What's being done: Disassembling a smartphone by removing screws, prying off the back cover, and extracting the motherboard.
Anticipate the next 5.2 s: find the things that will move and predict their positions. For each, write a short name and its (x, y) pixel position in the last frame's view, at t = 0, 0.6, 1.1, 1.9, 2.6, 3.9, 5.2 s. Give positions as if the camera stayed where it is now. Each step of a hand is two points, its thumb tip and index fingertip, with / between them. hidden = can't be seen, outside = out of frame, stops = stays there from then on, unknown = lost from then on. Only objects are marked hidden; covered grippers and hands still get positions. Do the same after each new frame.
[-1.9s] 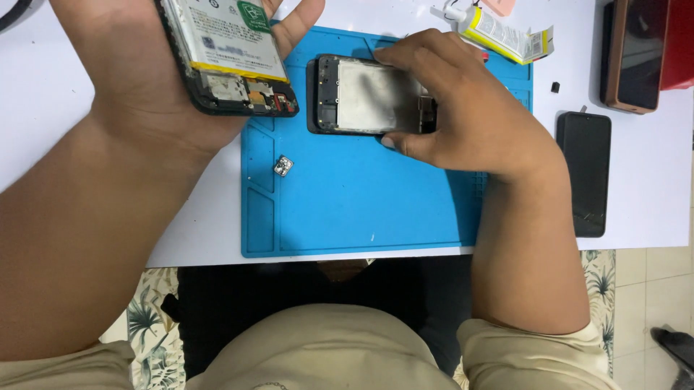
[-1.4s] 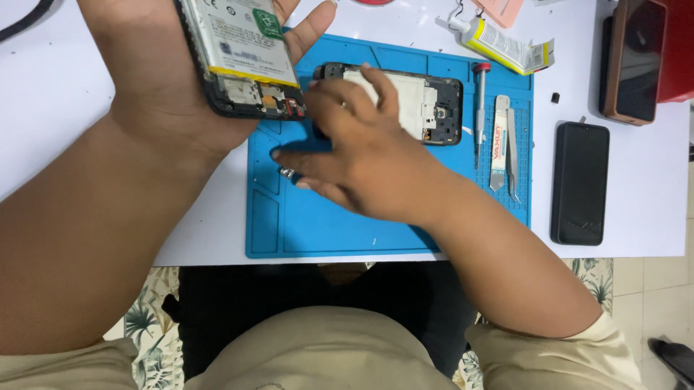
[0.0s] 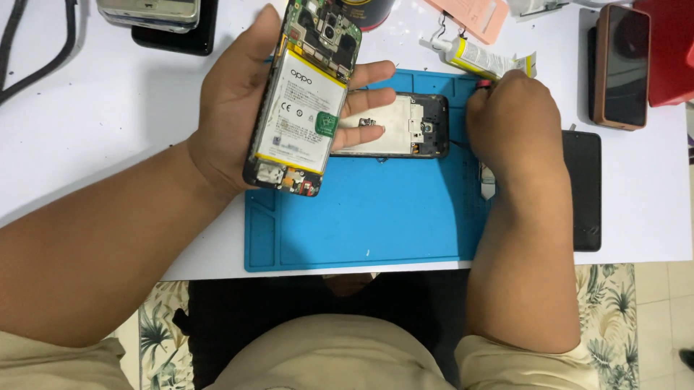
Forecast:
opened OPPO phone body with white battery: (305, 100) (305, 102) (322, 110) (333, 122) (339, 130) (340, 136) (338, 124)
red-capped precision screwdriver: (484, 89) (450, 106) (424, 98) (419, 121) (419, 121) (411, 135) (464, 90)
green and black motherboard with cameras: (325, 30) (330, 34) (340, 42) (342, 57) (351, 68) (352, 74) (350, 60)
left hand: (264, 19)/(368, 28) (287, 33)/(372, 52) (307, 44)/(384, 58) (277, 43)/(401, 71) (289, 60)/(388, 79) (297, 64)/(391, 101) (297, 47)/(396, 73)
right hand: (489, 92)/(500, 101) (410, 114)/(378, 98) (393, 111)/(368, 85) (388, 126)/(371, 96) (390, 122)/(378, 109) (381, 138)/(373, 101) (458, 90)/(466, 80)

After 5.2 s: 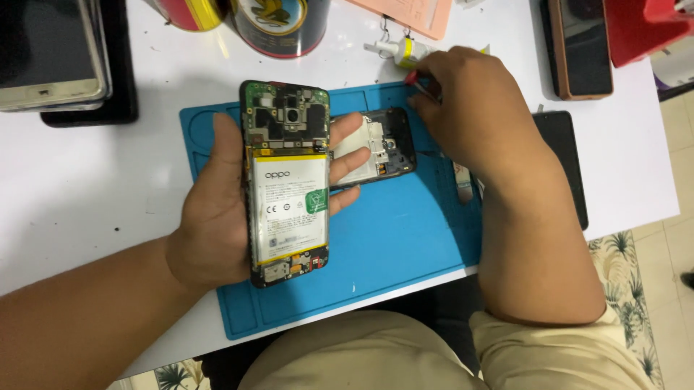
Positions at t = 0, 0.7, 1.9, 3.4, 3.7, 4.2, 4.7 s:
opened OPPO phone body with white battery: (288, 186) (287, 191) (295, 203) (308, 189) (311, 185) (312, 190) (312, 193)
flat metal Yaxun pry tool: (463, 182) (463, 182) (457, 122) (415, 74) (408, 95) (408, 136) (392, 84)
green and black motherboard with cameras: (286, 115) (287, 120) (301, 130) (317, 127) stops
left hand: (218, 121)/(343, 112) (217, 124)/(343, 112) (228, 130)/(355, 124) (237, 114)/(348, 118) (237, 115)/(343, 115) (235, 122)/(338, 121) (235, 121)/(345, 120)
right hand: (418, 98)/(424, 85) (455, 145)/(484, 158) (455, 128)/(475, 132) (416, 82)/(423, 73) (394, 109)/(431, 76) (379, 145)/(404, 130) (381, 94)/(407, 74)

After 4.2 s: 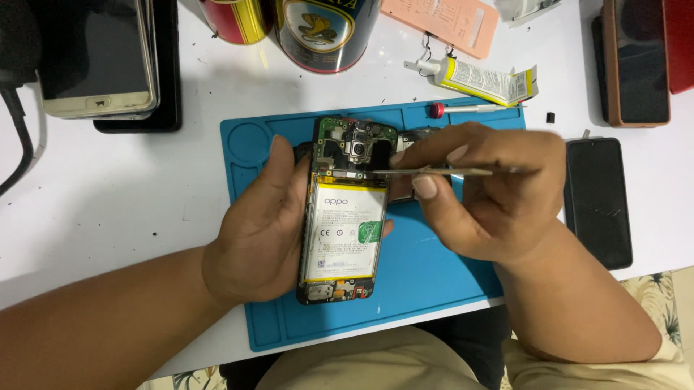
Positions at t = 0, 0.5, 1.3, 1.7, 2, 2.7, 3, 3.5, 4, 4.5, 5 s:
flat metal Yaxun pry tool: (455, 171) (443, 117) (438, 137) (435, 153) (431, 123) (427, 116) (432, 144) (421, 119) stops
left hand: (277, 145)/(377, 144) (278, 145)/(384, 144) (275, 142)/(385, 142) (274, 144)/(378, 140) (277, 145)/(385, 146) (278, 143)/(386, 143) (273, 143)/(379, 140) (282, 145)/(388, 147) stops
right hand: (423, 177)/(452, 164) (430, 126)/(457, 106) (428, 144)/(465, 122) (420, 161)/(462, 137) (421, 127)/(456, 110) (421, 117)/(434, 92) (420, 149)/(457, 126) (413, 119)/(421, 83) (418, 117)/(438, 101) (410, 119)/(417, 92) (414, 116)/(422, 92)

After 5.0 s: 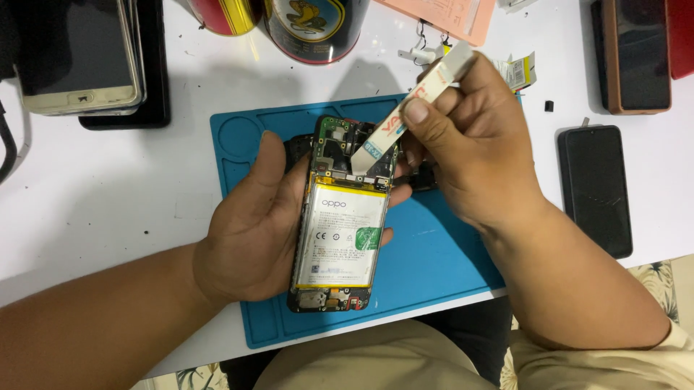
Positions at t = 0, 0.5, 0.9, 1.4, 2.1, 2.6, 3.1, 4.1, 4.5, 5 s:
flat metal Yaxun pry tool: (413, 107) (421, 133) (417, 155) (418, 115) (501, 89) (496, 78) (448, 120) (425, 164) (421, 167) (412, 172)
green and black motherboard with cameras: (354, 148) (350, 147) (348, 145) (353, 150) (347, 142) (346, 145) (344, 144) (352, 158) stops
left hand: (267, 139)/(381, 137) (267, 138)/(382, 136) (268, 137)/(377, 134) (268, 144)/(380, 138) (262, 136)/(378, 132) (267, 133)/(382, 134) (267, 134)/(373, 133) (255, 137)/(375, 142) (258, 136)/(379, 144) (270, 143)/(380, 153)
right hand: (408, 105)/(416, 81) (411, 135)/(450, 121) (406, 166)/(441, 136) (408, 118)/(437, 92) (503, 89)/(493, 62) (514, 56)/(465, 62) (414, 134)/(402, 145) (439, 168)/(401, 163) (426, 173)/(400, 165) (432, 181)/(414, 171)

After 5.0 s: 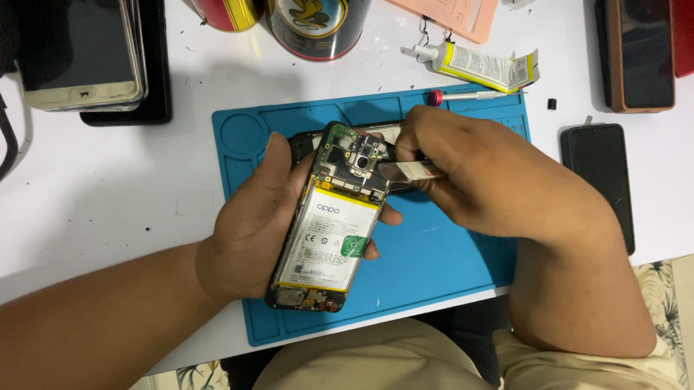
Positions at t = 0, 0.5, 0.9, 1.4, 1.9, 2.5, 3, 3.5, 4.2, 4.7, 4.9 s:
opened OPPO phone body with white battery: (331, 219) (328, 210) (327, 206) (325, 204) (323, 200) (320, 199) (321, 200) (319, 200) (313, 194) stops
flat metal Yaxun pry tool: (414, 170) (428, 163) (560, 83) (480, 111) (469, 129) (460, 113) (467, 138) (457, 132) (442, 119) (437, 111) (443, 110)
green and black motherboard with cameras: (355, 160) (345, 146) (339, 140) (334, 138) (328, 134) (322, 132) (323, 134) (319, 132) (306, 122) (307, 123) (311, 126)
left hand: (273, 140)/(383, 151) (246, 125)/(368, 124) (248, 123)/(376, 128) (246, 124)/(362, 116) (252, 126)/(358, 117) (254, 126)/(373, 140) (256, 125)/(377, 126) (256, 130)/(372, 117) (238, 121)/(369, 107) (239, 120)/(363, 113) (245, 120)/(355, 112)
right hand: (435, 179)/(417, 169) (448, 153)/(406, 150) (583, 65)/(487, 81) (441, 109)/(442, 101) (425, 118)/(433, 115) (435, 108)/(435, 106) (419, 131)/(431, 126) (417, 127)/(427, 126) (414, 119)/(420, 110) (424, 114)/(419, 99) (428, 110)/(425, 103)

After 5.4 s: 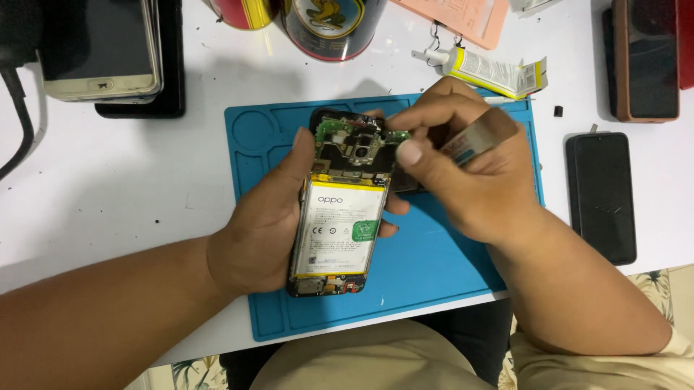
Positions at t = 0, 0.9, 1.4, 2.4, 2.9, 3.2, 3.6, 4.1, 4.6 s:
opened OPPO phone body with white battery: (342, 208) (350, 210) (364, 283) (364, 266) stops
flat metal Yaxun pry tool: (477, 139) (552, 86) (566, 79) (520, 89) (489, 112) (476, 144) (449, 206) (433, 200) (426, 203)
green and black motherboard with cameras: (359, 148) (430, 58) (450, 52) (404, 88) (383, 153) (374, 166) (363, 185) stops
left hand: (301, 134)/(391, 150) (353, 165)/(387, 154) (392, 275)/(404, 215) (373, 293)/(414, 249) (367, 218)/(343, 147) (348, 189)/(345, 220) (355, 198)/(319, 230) (359, 202)/(322, 228) (361, 203)/(329, 228)
right hand: (403, 141)/(396, 124) (482, 79)/(482, 79) (505, 64)/(504, 66) (452, 92)/(447, 86) (425, 133)/(419, 130) (399, 147)/(407, 130) (396, 167)/(384, 173) (383, 178)/(383, 175) (384, 178)/(384, 180)

